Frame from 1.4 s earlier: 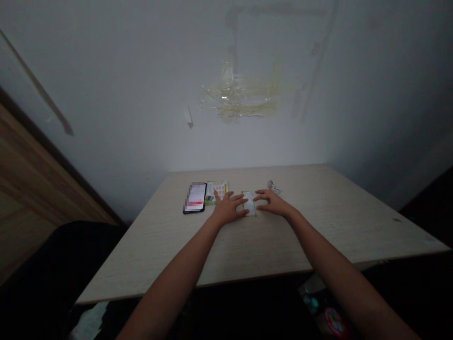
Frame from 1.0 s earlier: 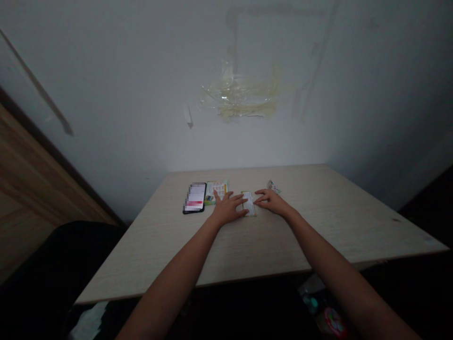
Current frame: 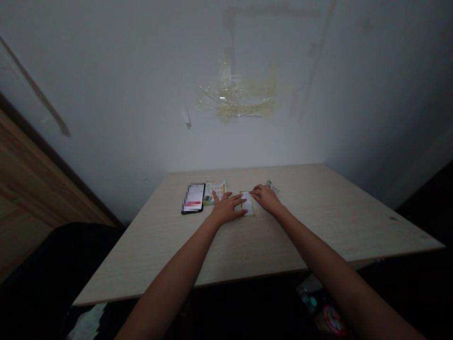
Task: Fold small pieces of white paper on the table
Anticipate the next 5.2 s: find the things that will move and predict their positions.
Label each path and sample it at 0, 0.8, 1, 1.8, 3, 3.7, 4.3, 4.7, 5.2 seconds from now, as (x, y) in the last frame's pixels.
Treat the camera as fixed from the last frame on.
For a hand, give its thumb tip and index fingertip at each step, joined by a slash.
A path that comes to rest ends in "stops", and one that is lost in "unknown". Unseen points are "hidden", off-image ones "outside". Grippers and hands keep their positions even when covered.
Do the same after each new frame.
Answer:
right hand: (252, 195)/(248, 194) (252, 197)/(251, 195) (252, 198)/(251, 195) (255, 212)/(251, 198) (255, 204)/(254, 204) (254, 196)/(250, 195) (253, 195)/(250, 191) (252, 198)/(251, 193) (253, 206)/(250, 196)

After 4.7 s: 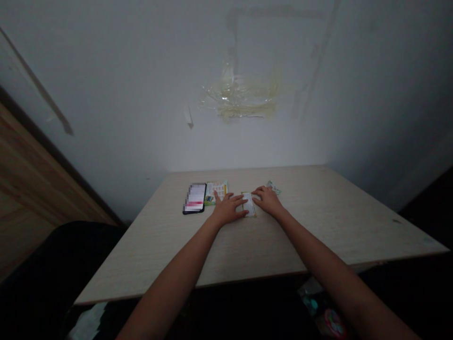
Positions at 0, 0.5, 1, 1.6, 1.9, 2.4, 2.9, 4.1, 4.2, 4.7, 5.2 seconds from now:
right hand: (253, 198)/(252, 194) (254, 207)/(252, 197) (255, 215)/(252, 197) (256, 219)/(252, 197) (255, 215)/(249, 202) (255, 210)/(249, 202) (256, 208)/(249, 201) (249, 206)/(248, 201) (250, 206)/(248, 201) (254, 203)/(246, 191) (256, 202)/(250, 199)

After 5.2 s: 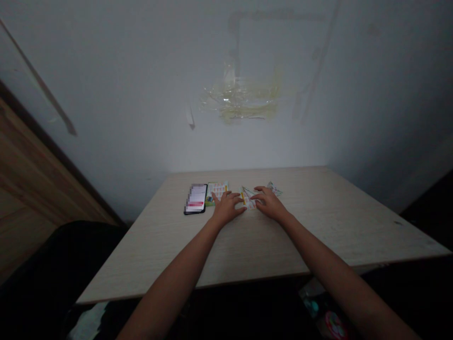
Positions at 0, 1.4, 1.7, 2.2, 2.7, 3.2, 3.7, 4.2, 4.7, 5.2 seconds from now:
left hand: (246, 209)/(245, 202) (245, 214)/(243, 201) (245, 213)/(242, 202) (243, 204)/(241, 199) (241, 203)/(238, 196) (240, 200)/(237, 189) (244, 203)/(244, 201) stops
right hand: (257, 202)/(251, 199) (254, 214)/(250, 200) (254, 214)/(250, 200) (256, 207)/(252, 199) (255, 201)/(256, 202) (256, 201)/(256, 187) (251, 204)/(249, 202) (250, 205)/(248, 204) (253, 206)/(250, 206) (251, 201)/(250, 199)

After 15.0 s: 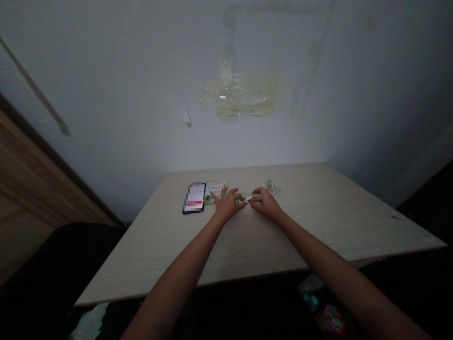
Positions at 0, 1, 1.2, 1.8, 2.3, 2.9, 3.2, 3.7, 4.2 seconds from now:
right hand: (251, 202)/(249, 201) (255, 198)/(255, 197) (256, 198)/(255, 196) (258, 197)/(253, 194) (253, 200)/(254, 195) (254, 196)/(255, 193) stops

